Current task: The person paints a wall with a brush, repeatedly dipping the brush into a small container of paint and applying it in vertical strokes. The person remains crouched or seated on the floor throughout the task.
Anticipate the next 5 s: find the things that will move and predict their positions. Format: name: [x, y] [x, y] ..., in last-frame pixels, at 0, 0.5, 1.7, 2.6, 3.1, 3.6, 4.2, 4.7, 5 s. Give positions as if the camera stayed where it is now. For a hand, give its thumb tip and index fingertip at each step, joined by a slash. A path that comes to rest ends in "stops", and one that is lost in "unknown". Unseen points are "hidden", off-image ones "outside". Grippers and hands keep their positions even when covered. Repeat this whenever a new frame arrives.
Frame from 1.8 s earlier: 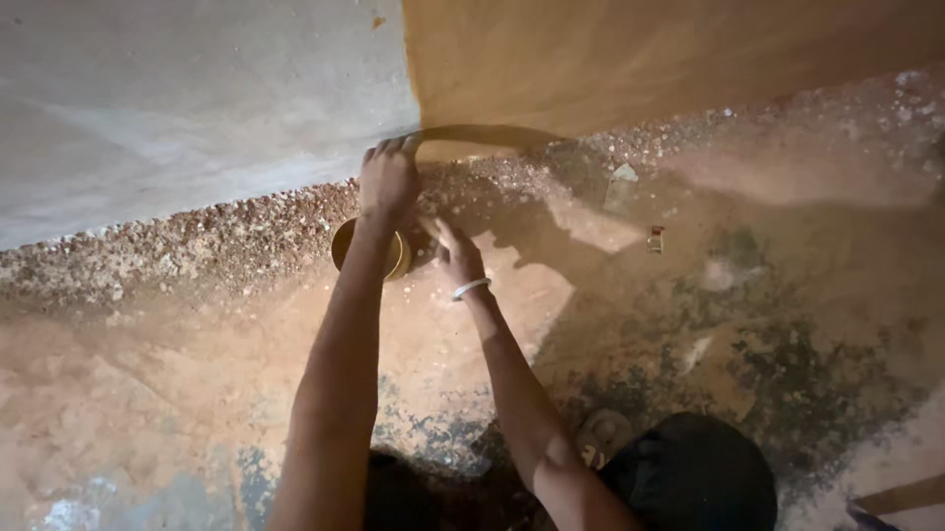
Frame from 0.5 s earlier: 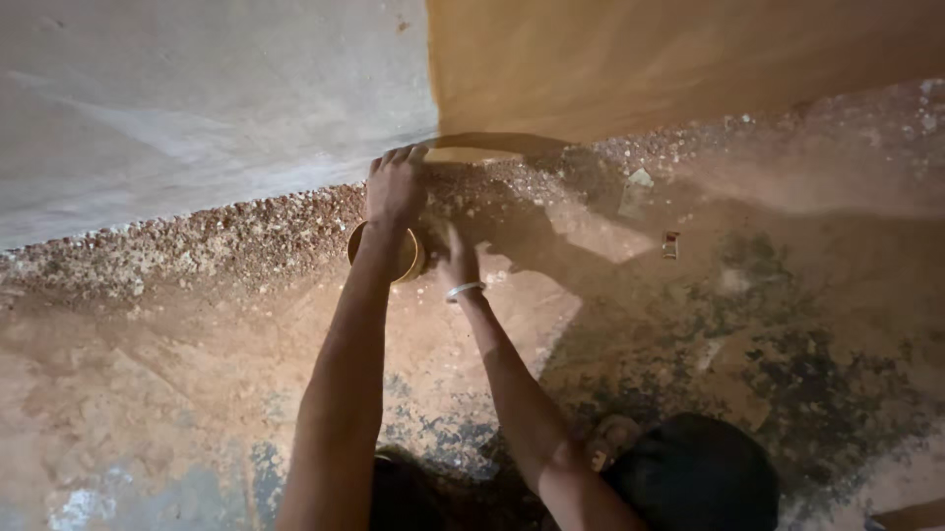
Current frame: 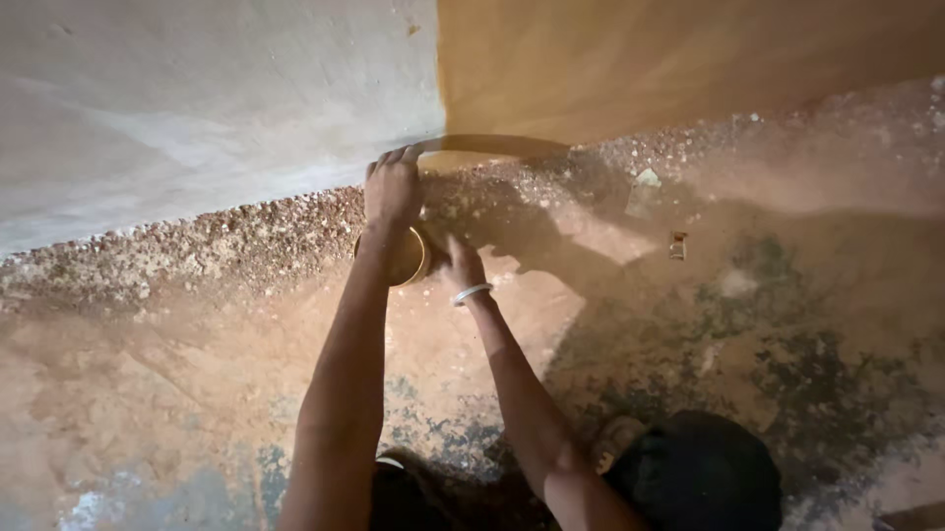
ochre paint-covered flat brush: [439, 239] [462, 195] [536, 196] [463, 221] [390, 192] [383, 264] [378, 253] [382, 278] [389, 281]
small round paint container: [391, 254] [391, 254] [391, 254] [391, 254] [391, 249] [390, 249] [391, 252] [361, 264] [356, 265]
left hand: [404, 172]/[418, 145] [413, 172]/[427, 145] [463, 161]/[477, 141] [400, 173]/[410, 163] [352, 241]/[352, 239] [368, 247]/[362, 247] [366, 257]/[354, 265] [328, 269]/[322, 268] [324, 269]/[318, 267]
right hand: [446, 248]/[450, 221] [471, 235]/[480, 212] [527, 213]/[541, 196] [483, 249]/[486, 222] [421, 183]/[419, 174] [400, 251]/[418, 246] [403, 251]/[397, 241] [419, 273]/[390, 265] [427, 277]/[405, 267]

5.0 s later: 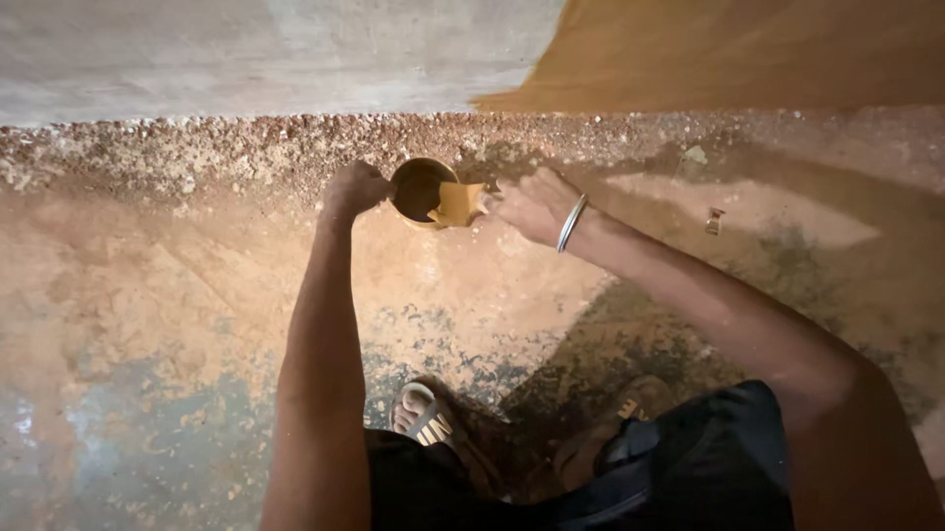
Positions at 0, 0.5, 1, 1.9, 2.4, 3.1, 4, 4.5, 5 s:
ochre paint-covered flat brush: [472, 204] [474, 191] [488, 188] [483, 183] [466, 186] [540, 122] [531, 109] [540, 103] [539, 103]
left hand: [390, 192]/[381, 192] [406, 197]/[403, 192] [408, 199]/[397, 200] [404, 197]/[397, 198] [406, 198]/[397, 197] [383, 185]/[371, 180] [466, 123]/[488, 93] [474, 110]/[490, 78] [469, 106]/[492, 74]
right hand: [512, 204]/[490, 192] [514, 180]/[511, 180] [526, 174]/[533, 182] [531, 174]/[526, 174] [514, 182]/[514, 165] [582, 140]/[582, 127] [531, 136]/[533, 145] [552, 151]/[541, 147] [550, 129]/[540, 138]

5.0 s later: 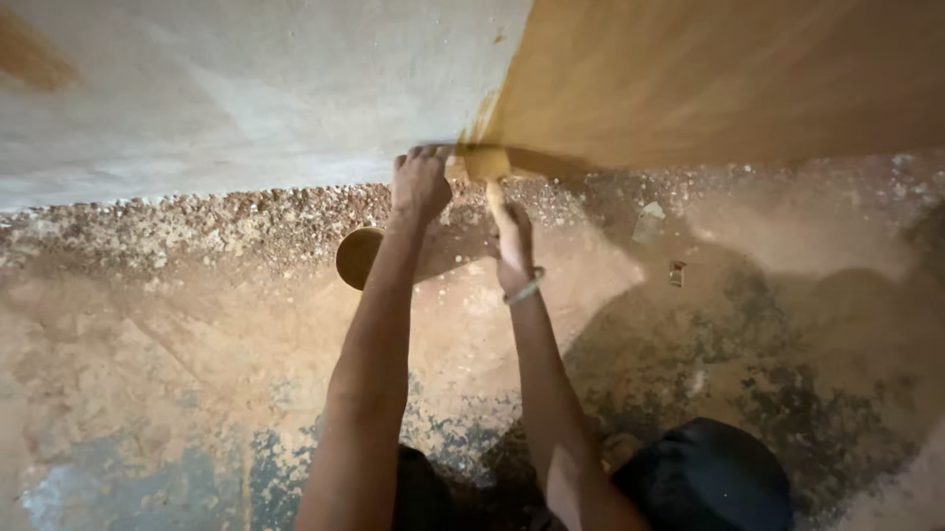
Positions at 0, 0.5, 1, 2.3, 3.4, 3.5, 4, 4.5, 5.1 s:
ochre paint-covered flat brush: [490, 177] [482, 199] [514, 143] [479, 186] [505, 149] [498, 189] [516, 123] [489, 168] [476, 195]
left hand: [427, 180]/[448, 149] [425, 176]/[440, 146] [427, 173]/[440, 142] [423, 170]/[437, 140] [438, 165]/[453, 138] [435, 161]/[455, 134] [428, 163]/[449, 130] [420, 166]/[442, 132] [425, 158]/[445, 123]
right hand: [502, 200]/[494, 208] [489, 231]/[484, 248] [528, 211]/[512, 207] [484, 218]/[479, 229] [511, 207]/[504, 199] [500, 227]/[493, 225] [528, 202]/[519, 184] [506, 200]/[501, 215] [484, 224]/[481, 236]

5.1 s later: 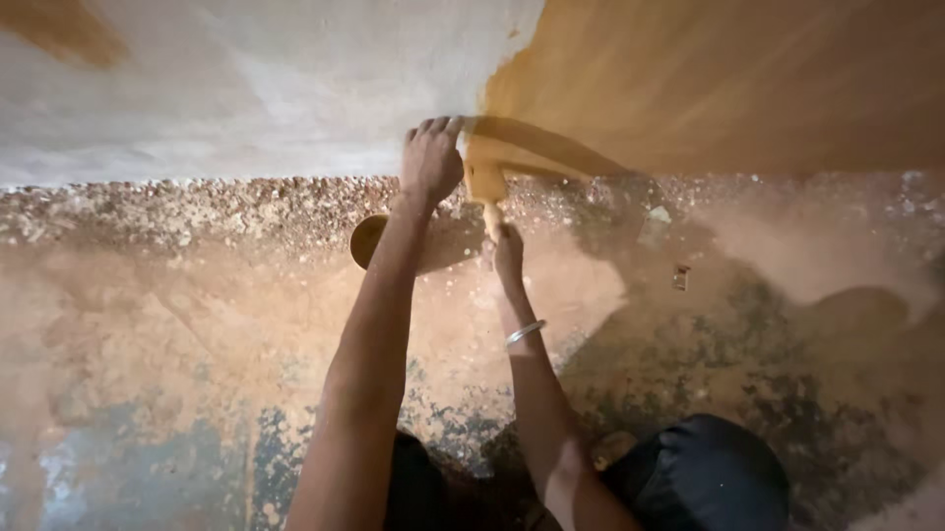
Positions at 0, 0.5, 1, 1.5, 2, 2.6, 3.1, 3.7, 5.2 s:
ochre paint-covered flat brush: [487, 192] [513, 141] [560, 88] [515, 171] [516, 179] [527, 120] [510, 159] [502, 186] [530, 130]
left hand: [441, 153]/[460, 121] [439, 155]/[459, 124] [445, 155]/[465, 122] [446, 161]/[473, 131] [449, 155]/[471, 133] [448, 161]/[471, 134] [446, 162]/[466, 132] [454, 139]/[472, 110] [448, 114]/[473, 45]
right hand: [494, 220]/[491, 231] [522, 192]/[509, 182] [561, 184]/[552, 175] [522, 196]/[513, 193] [525, 212]/[512, 222] [536, 188]/[525, 172] [517, 193]/[509, 195] [511, 210]/[505, 209] [538, 187]/[529, 178]

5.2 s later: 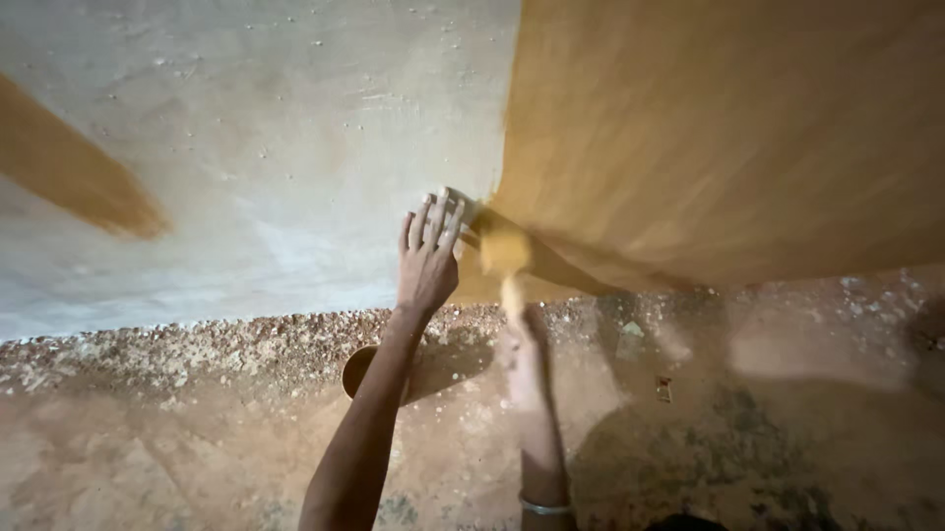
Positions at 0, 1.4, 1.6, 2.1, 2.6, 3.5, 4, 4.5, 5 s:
ochre paint-covered flat brush: [508, 265] [516, 246] [512, 232] [531, 229] [485, 327] [507, 251] [487, 306] [491, 312] [513, 239]
right hand: [518, 314]/[510, 305] [531, 308]/[522, 292] [520, 295]/[512, 276] [535, 300]/[526, 281] [488, 345]/[486, 340] [518, 316]/[509, 298] [494, 337]/[487, 335] [490, 343]/[489, 341] [519, 298]/[507, 295]

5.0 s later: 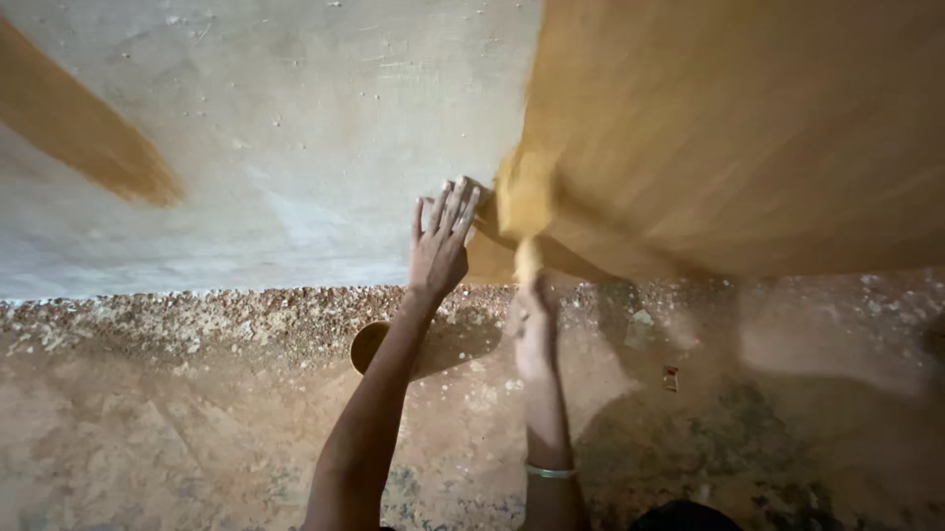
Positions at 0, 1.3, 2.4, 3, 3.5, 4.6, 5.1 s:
ochre paint-covered flat brush: [526, 221] [539, 191] [486, 327] [389, 349] [389, 355] [445, 348] [456, 350]
left hand: [446, 242]/[473, 193] [445, 238]/[469, 189] [431, 254]/[456, 224] [363, 332]/[351, 332] [370, 346]/[365, 345] stops
right hand: [530, 281]/[518, 278] [544, 262]/[531, 262] [503, 323]/[495, 329] [403, 345]/[410, 349] [390, 353]/[409, 358] [475, 334]/[471, 339] [491, 332]/[485, 337]

